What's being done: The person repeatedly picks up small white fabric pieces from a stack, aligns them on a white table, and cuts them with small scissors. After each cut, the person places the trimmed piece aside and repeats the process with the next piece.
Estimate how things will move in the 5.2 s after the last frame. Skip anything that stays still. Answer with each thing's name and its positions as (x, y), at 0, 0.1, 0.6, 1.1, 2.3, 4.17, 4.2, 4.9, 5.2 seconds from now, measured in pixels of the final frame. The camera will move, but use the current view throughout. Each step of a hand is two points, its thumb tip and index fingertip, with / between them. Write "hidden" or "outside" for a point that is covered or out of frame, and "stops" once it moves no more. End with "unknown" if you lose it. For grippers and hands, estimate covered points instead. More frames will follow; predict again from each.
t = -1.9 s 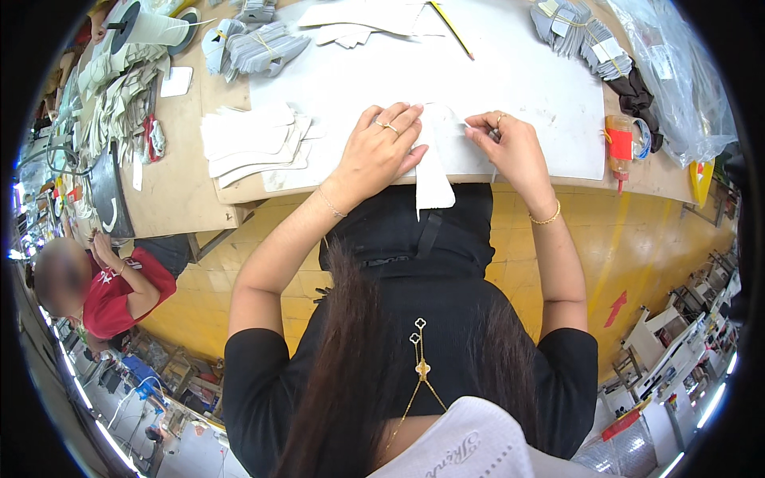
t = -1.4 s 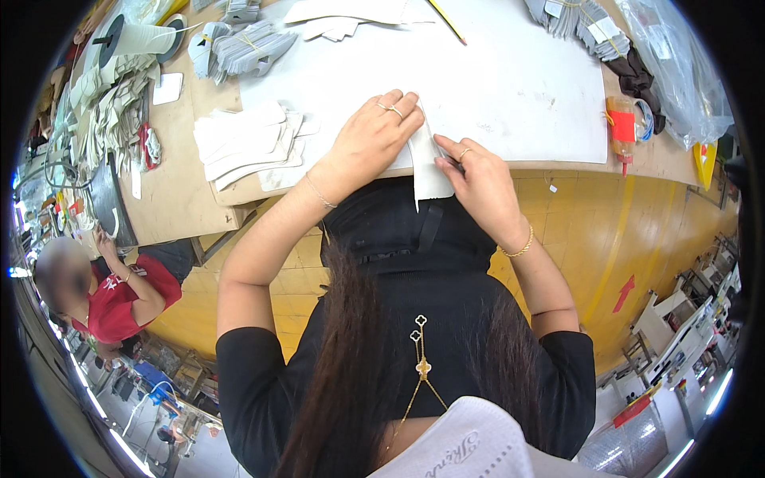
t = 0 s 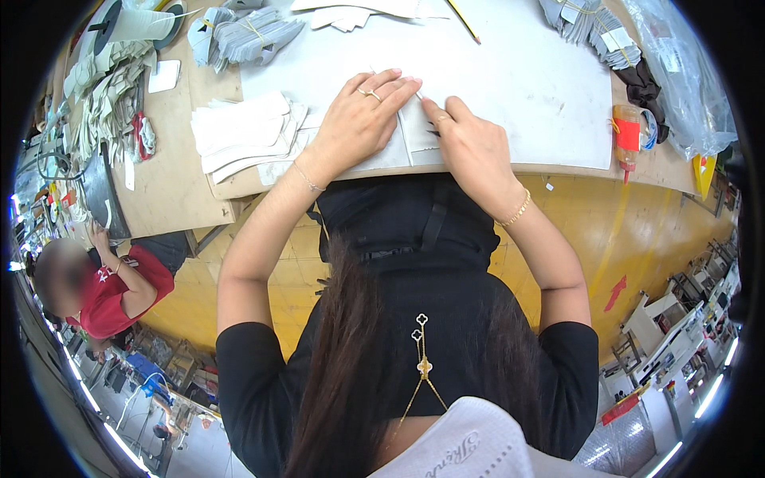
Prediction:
white fabric piece: (417, 127) (418, 127) (422, 130) (424, 134) (415, 144) outside stops
small dark thread scissors: (438, 131) (452, 150) (464, 174) (460, 178) (472, 155) (710, 226) (715, 234) (696, 219) (691, 223)
thin white tape strip: (422, 100) (426, 108) hidden hidden (453, 143) (669, 209) (683, 214) (653, 198) (648, 198)
banded bundle of grey fabric pieces: (257, 36) (257, 36) (257, 36) (257, 36) (257, 36) (257, 36) (257, 36) outside outside
left hand: (389, 108)/(420, 81) (391, 112)/(419, 85) (393, 125)/(422, 103) (403, 134)/(433, 113) (397, 136)/(399, 135) (242, 118)/(237, 95) (243, 115)/(236, 90) outside outside/(207, 5)
right hand: (445, 129)/(427, 99) (455, 146)/(439, 116) (471, 167)/(456, 141) (467, 175)/(451, 144) (461, 152)/(468, 137) unknown

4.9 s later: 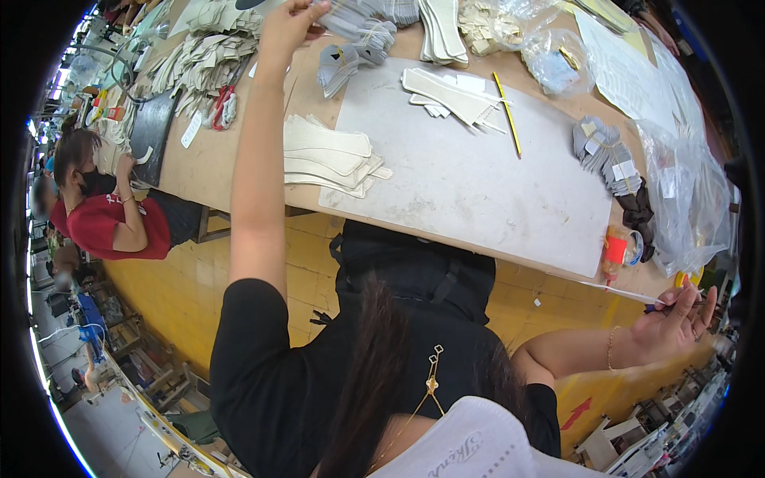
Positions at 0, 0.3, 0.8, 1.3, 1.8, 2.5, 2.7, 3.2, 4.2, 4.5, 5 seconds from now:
white fabric piece: hidden hidden (332, 141) (335, 139) (410, 206) (455, 204) (454, 207) (429, 215) (432, 213) (437, 214) (439, 212)
small dark thread scissors: (660, 307) (655, 309) (646, 292) (639, 307) (602, 268) (521, 200) (529, 194) (460, 185) (477, 208) (483, 217) (480, 207)
thin white tape strip: (624, 293) (620, 292) (596, 280) (599, 289) (565, 265) (500, 225) (504, 221) (465, 228) (443, 205) (449, 209) (491, 251)
banded bundle of grey fabric pieces: (351, 22) (372, 40) stops
left hand: (326, 6)/(316, 6) (334, 22)/(328, 32) (333, 143)/(334, 128) (332, 154)/(334, 143) (414, 215)/(416, 191) (487, 210)/(481, 212) (470, 225)/(466, 201) (419, 222)/(422, 203) (416, 219)/(424, 195) (416, 219)/(429, 191) (421, 231)/(446, 205)
right hand: (689, 293)/(707, 289) (684, 292)/(704, 288) (676, 276)/(699, 264) (670, 292)/(693, 281) (634, 239)/(671, 215) (486, 195)/(487, 185) (489, 183)/(489, 171) (431, 189)/(435, 192) (457, 208)/(467, 222) (465, 215)/(476, 226) (467, 210)/(477, 214)

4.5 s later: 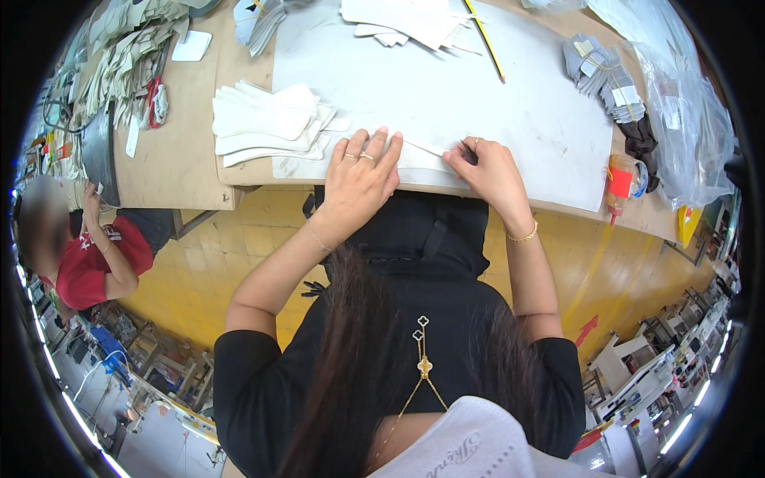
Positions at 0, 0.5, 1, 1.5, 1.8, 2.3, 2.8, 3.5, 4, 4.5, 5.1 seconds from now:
white fabric piece: (412, 158) (414, 155) (423, 154) (424, 156) (440, 162) (444, 162) (443, 160) (441, 159) (439, 161) (455, 160) (446, 156)
small dark thread scissors: (467, 153) (462, 142) (482, 148) (491, 145) (485, 142) (515, 137) (514, 150) (500, 159) (491, 140) (480, 119) (453, 155)
thin white tape strip: (426, 149) (481, 192) (490, 189) (491, 190) (490, 190) (500, 184) (513, 189) (511, 199) (512, 183) (446, 108) (445, 119)
left hand: (390, 166)/(399, 134) (397, 178)/(422, 146) (422, 184)/(435, 150) (424, 183)/(442, 151) (433, 179)/(455, 152) (454, 146)/(472, 125) (453, 146)/(469, 123) (453, 147)/(466, 124) (430, 132)/(445, 117) (427, 144)/(431, 129) (427, 143)/(432, 125)
right hand: (446, 155)/(461, 164) (447, 148)/(460, 150) (462, 156)/(477, 157) (473, 153)/(492, 156) (476, 145)/(489, 143) (491, 139)/(495, 136) (515, 142)/(507, 127) (509, 158)/(492, 131) (490, 128)/(469, 110) (457, 119)/(458, 104) (461, 149)/(455, 131)

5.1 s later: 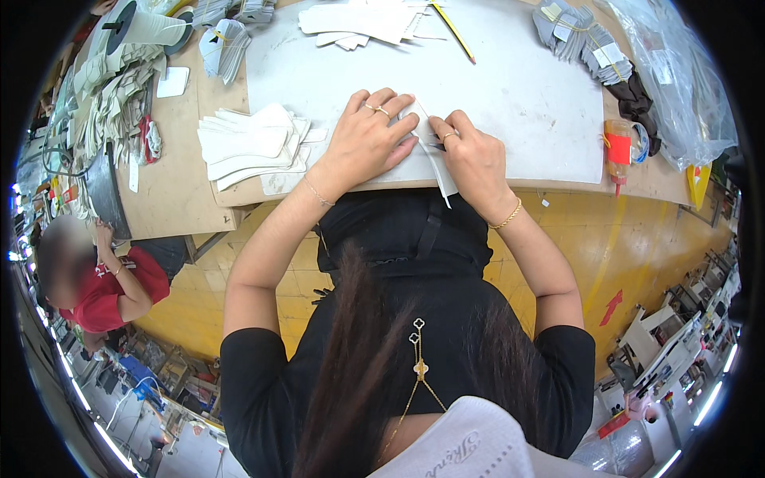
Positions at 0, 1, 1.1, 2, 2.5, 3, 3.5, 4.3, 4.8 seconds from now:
white fabric piece: (430, 148) (419, 137) (421, 138) (425, 146) (429, 149) (438, 154) (432, 155) (364, 15) (364, 15)
small dark thread scissors: (438, 146) (452, 167) (455, 171) (465, 168) (481, 185) (481, 174) (480, 163) (522, 89) (497, 202)
thin white tape strip: (423, 111) (419, 120) (421, 124) hidden hidden (469, 155) (459, 151) (491, 181) (481, 180)
left hand: (409, 139)/(411, 120) (397, 126)/(403, 96) (395, 126)/(404, 99) (401, 147)/(427, 127) (417, 142)/(430, 119) (418, 150)/(424, 129) (419, 153)/(424, 139) (491, 134)/(490, 142) (416, 124)/(434, 137)
right hand: (445, 139)/(435, 121) (457, 160)/(438, 140) (461, 165)/(442, 144) (471, 162)/(457, 144) (486, 177)/(486, 152) (479, 183)/(488, 165) (479, 166)/(484, 155) (489, 87)/(498, 49) (492, 181)/(490, 178)

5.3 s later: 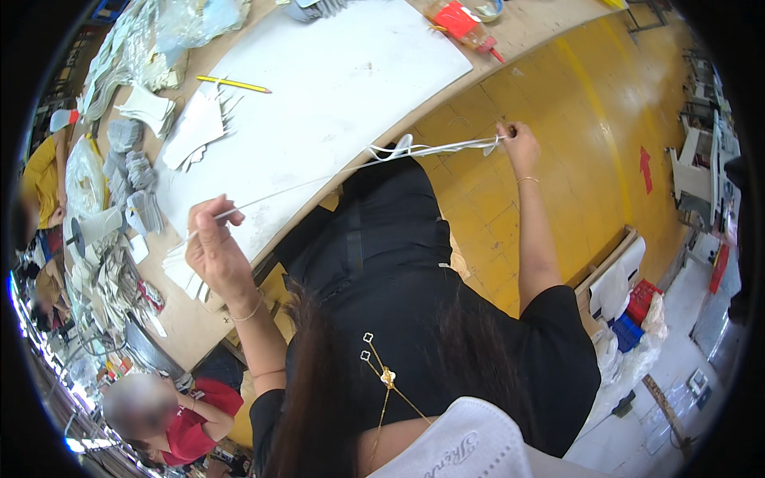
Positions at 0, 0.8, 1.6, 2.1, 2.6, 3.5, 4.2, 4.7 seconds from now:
small dark thread scissors: (512, 131) (449, 170) (429, 169) hidden hidden hidden hidden hidden
thin white tape strip: (377, 159) (303, 187) (297, 197) (308, 203) (391, 264) (327, 197) (286, 201) (357, 192)
left hand: (198, 216)/(223, 197) (124, 257)/(134, 241) (127, 262)/(137, 246) (119, 286)/(124, 268) (51, 329)/(52, 316) (57, 348)/(55, 339) (61, 355)/(58, 344) (54, 330)/(53, 315)
right hand: (498, 127)/(509, 128) (429, 138)/(423, 149) (403, 143)/(405, 155) (433, 136)/(438, 146) (632, 176)/(628, 183) (568, 137)/(562, 128) (379, 157)/(378, 143) (569, 142)/(572, 141)

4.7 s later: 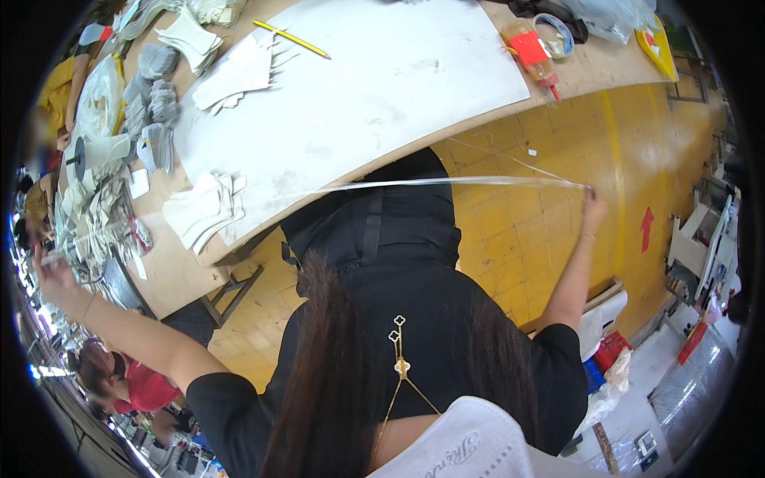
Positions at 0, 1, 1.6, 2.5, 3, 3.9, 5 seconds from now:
white fabric piece: hidden hidden (204, 204) (307, 167) (310, 175) (319, 164) (321, 164)
small dark thread scissors: hidden (574, 78) (555, 79) (332, 123) (303, 135) (363, 130) (359, 158)
thin white tape strip: (394, 183) (422, 124) (505, 109) (320, 170) (316, 172) (320, 151) (326, 148)
left hand: (34, 253)/(36, 237) (209, 196)/(196, 178) (207, 230)/(197, 227) (310, 182)/(298, 167) (313, 185)/(302, 169) (311, 178)/(293, 153) (315, 184)/(316, 150)
right hand: (586, 186)/(588, 185) (588, 51)/(595, 54) (584, 34)/(587, 29) (308, 137)/(318, 140) (292, 151)/(304, 153) (343, 143)/(356, 142) (359, 148)/(333, 144)

